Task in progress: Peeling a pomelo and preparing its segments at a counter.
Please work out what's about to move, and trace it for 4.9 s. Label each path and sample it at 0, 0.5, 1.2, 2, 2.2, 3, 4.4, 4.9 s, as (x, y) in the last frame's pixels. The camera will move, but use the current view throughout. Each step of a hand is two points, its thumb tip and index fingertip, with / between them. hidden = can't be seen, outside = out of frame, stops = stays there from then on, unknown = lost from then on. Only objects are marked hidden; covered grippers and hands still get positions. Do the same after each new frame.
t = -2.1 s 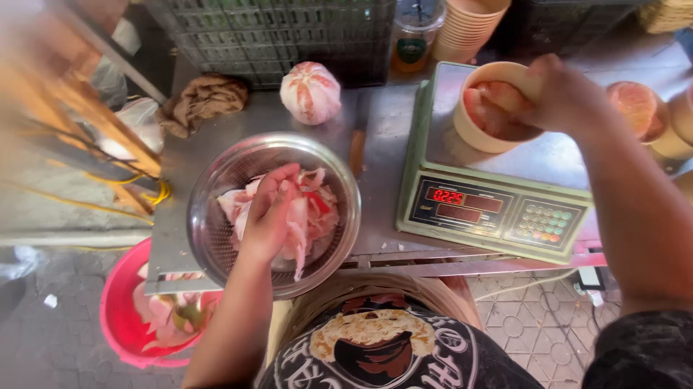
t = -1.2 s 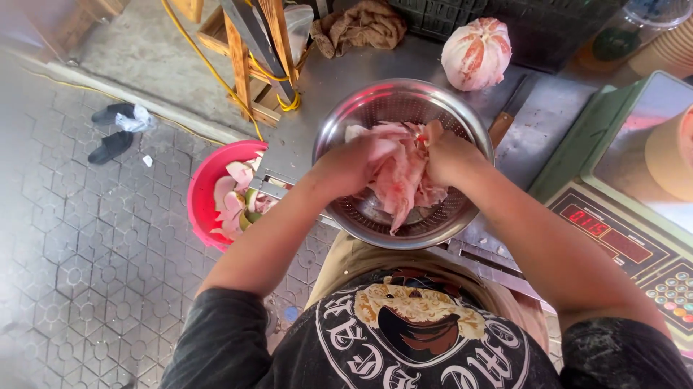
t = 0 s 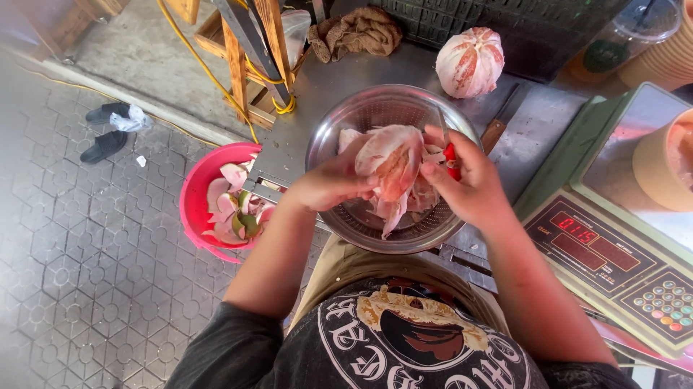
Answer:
small red-handled knife: (449, 152) (416, 171) (402, 190) (402, 190) (395, 199) (450, 132) (440, 148) (445, 148)
pomelo chunk with white membrane: (390, 159) (375, 142) (365, 136) (367, 136) (357, 128) (391, 164) (382, 178) (384, 164)
left hand: (369, 176)/(389, 138) (344, 127)/(360, 101) (357, 132)/(366, 105) (364, 135)/(371, 107) (341, 125)/(349, 99) (378, 150)/(379, 125) (372, 167)/(383, 142) (361, 144)/(380, 129)
right hand: (426, 164)/(427, 132) (409, 175)/(407, 161) (408, 202)/(404, 182) (406, 201)/(405, 183) (405, 210)/(400, 192) (414, 140)/(416, 123) (422, 160)/(421, 160) (425, 151)/(422, 146)

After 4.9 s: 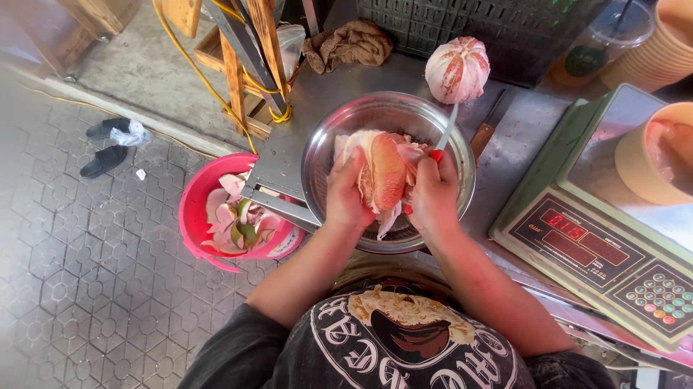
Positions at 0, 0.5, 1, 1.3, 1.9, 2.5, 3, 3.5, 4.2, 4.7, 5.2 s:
small red-handled knife: (437, 152) (421, 161) hidden hidden hidden (405, 191) stops
pomelo chunk with white membrane: (379, 170) (326, 131) (374, 153) (378, 151) (377, 161) (376, 156) (371, 148) (379, 148) (358, 104) (387, 129) (375, 142)
peeled pink pomelo segment: hidden hidden hidden hidden hidden hidden (395, 144) (401, 144) (544, 117) (666, 137) (629, 159)
left hand: (356, 151)/(374, 136) (291, 124)/(313, 102) (366, 147)/(369, 130) (367, 145)/(375, 132) (372, 150)/(377, 138) (371, 143)/(378, 131) (361, 130)/(374, 119) (364, 130)/(378, 120) (326, 84)/(351, 69) (364, 98)/(389, 96) (348, 121)/(375, 117)
right hand: (419, 156)/(415, 151) (405, 161)/(411, 160) (397, 159)/(399, 104) (394, 153)/(399, 111) (399, 150)/(397, 124) (401, 137)/(398, 118) (403, 125)/(395, 112) (404, 121)/(402, 113) (583, 83)/(557, 73) (661, 129)/(662, 118) (614, 136)/(609, 135)

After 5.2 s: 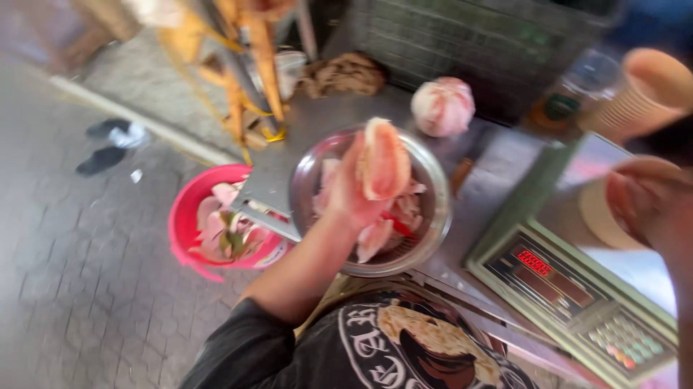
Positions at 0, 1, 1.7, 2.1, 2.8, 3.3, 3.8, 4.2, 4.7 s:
small red-handled knife: (394, 223) (394, 223) (394, 212) (394, 198) (413, 190) (404, 212) (406, 203) (377, 212) (387, 222)
pomelo chunk with white membrane: (383, 159) (388, 177) (361, 161) (355, 160) (344, 153) (359, 142) (355, 140) (358, 155) (386, 185)
left hand: (358, 136)/(386, 134) (367, 154)/(388, 142) (362, 166)/(360, 145) (359, 164)/(360, 145) (335, 151)/(345, 134) (354, 139)/(356, 114) (348, 138)/(350, 113) (349, 144)/(356, 136) (386, 178)/(392, 158)
right hand: (619, 175)/(614, 173) (404, 178)/(410, 142) (394, 209)/(397, 192) (397, 209)/(398, 192) (419, 189)/(410, 177) (413, 213)/(402, 182) (414, 215)/(401, 182) (396, 207)/(395, 180) (411, 174)/(408, 178)

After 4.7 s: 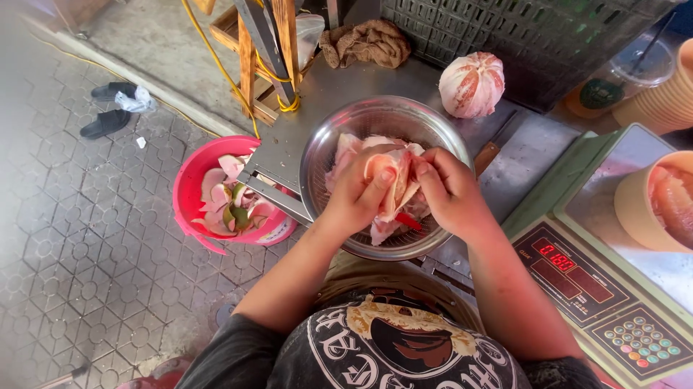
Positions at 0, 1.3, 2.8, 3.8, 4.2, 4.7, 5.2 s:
pomelo chunk with white membrane: (392, 178) (368, 153) (381, 170) (393, 162) (389, 173) (386, 168) (384, 162)
peeled pink pomelo segment: hidden hidden hidden hidden (413, 168) (421, 165) (429, 148)
left hand: (393, 170)/(400, 150) (379, 147)/(359, 132) (394, 169)/(403, 166) (385, 154)/(392, 152) (380, 149)/(392, 155) (374, 145)/(391, 141) (365, 142)/(381, 137)
right hand: (418, 168)/(415, 172) (392, 183)/(401, 189) (445, 161)/(457, 166) (404, 162)/(422, 130) (416, 160)/(413, 137) (432, 149)/(425, 135) (445, 143)/(445, 123)

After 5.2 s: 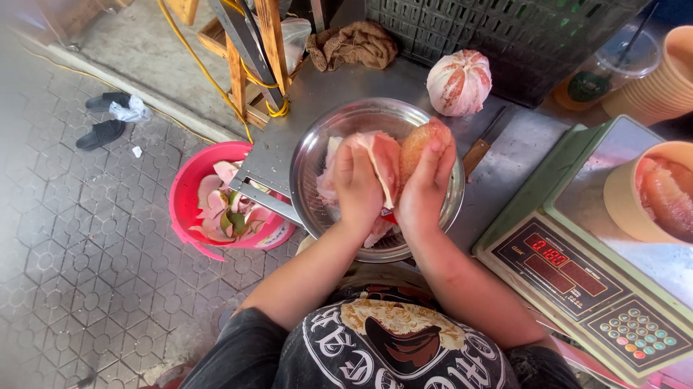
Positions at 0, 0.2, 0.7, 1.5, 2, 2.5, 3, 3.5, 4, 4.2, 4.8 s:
small red-handled knife: (388, 216) (388, 216) (388, 216) (388, 216) (388, 216) (388, 216) (380, 215) (425, 177) (395, 188) (393, 178) (409, 183)
pomelo chunk with white membrane: (378, 164) (378, 165) (290, 132) (390, 200) (382, 171) (383, 156) (329, 149) (356, 160) (363, 176) (367, 185) (366, 182)
peeled pink pomelo segment: (422, 149) (427, 145) (459, 145) (684, 185) (662, 196) stops
left hand: (358, 145)/(374, 140) (366, 149)/(375, 143) (285, 121)/(291, 117) (394, 171)/(400, 182) (368, 156)/(380, 152) (367, 149)/(382, 139) (312, 141)/(335, 135) (358, 169)/(338, 157) (379, 184)/(364, 174) (387, 194)/(374, 184) (381, 200)/(364, 190)
right hand: (438, 144)/(438, 124) (426, 135)/(426, 128) (481, 119)/(472, 123) (674, 180)/outside outside (410, 208)/(412, 198) (390, 229)/(387, 214) (428, 186)/(427, 174) (400, 199)/(417, 156) (397, 185)/(422, 141) (411, 183)/(394, 168)

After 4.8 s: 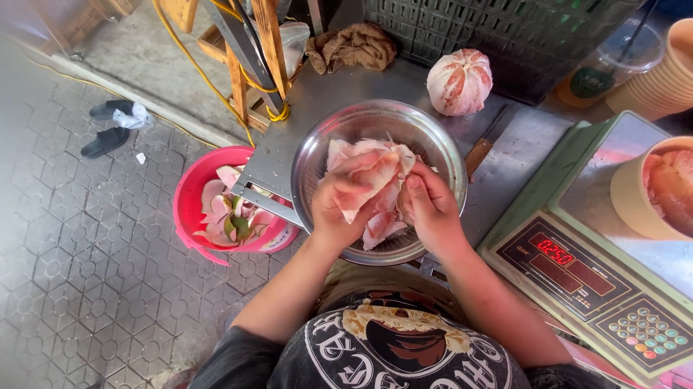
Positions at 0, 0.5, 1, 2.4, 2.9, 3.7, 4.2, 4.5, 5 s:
small red-handled knife: (412, 182) hidden hidden (390, 187) (407, 184) (432, 179) (387, 160) (403, 159) hidden
pomelo chunk with white membrane: (369, 182) (364, 174) (373, 178) (362, 179) (370, 185) (454, 149) (381, 190) (386, 184) (374, 179)
left hand: (385, 199)/(367, 189) (346, 159)/(384, 158) (360, 155)/(381, 156) (370, 195)/(359, 165) (380, 204)/(370, 177) (361, 182)/(350, 165) (349, 176)/(391, 172) (377, 185)/(387, 169) (363, 176)/(377, 153)
right hand: (414, 181)/(397, 166) (393, 200)/(388, 178) (416, 179)/(399, 177) (395, 202)/(389, 169) (397, 198)/(396, 160) (437, 166)/(432, 180) (399, 177)/(389, 155) (413, 173)/(410, 152) (417, 192)/(414, 166)

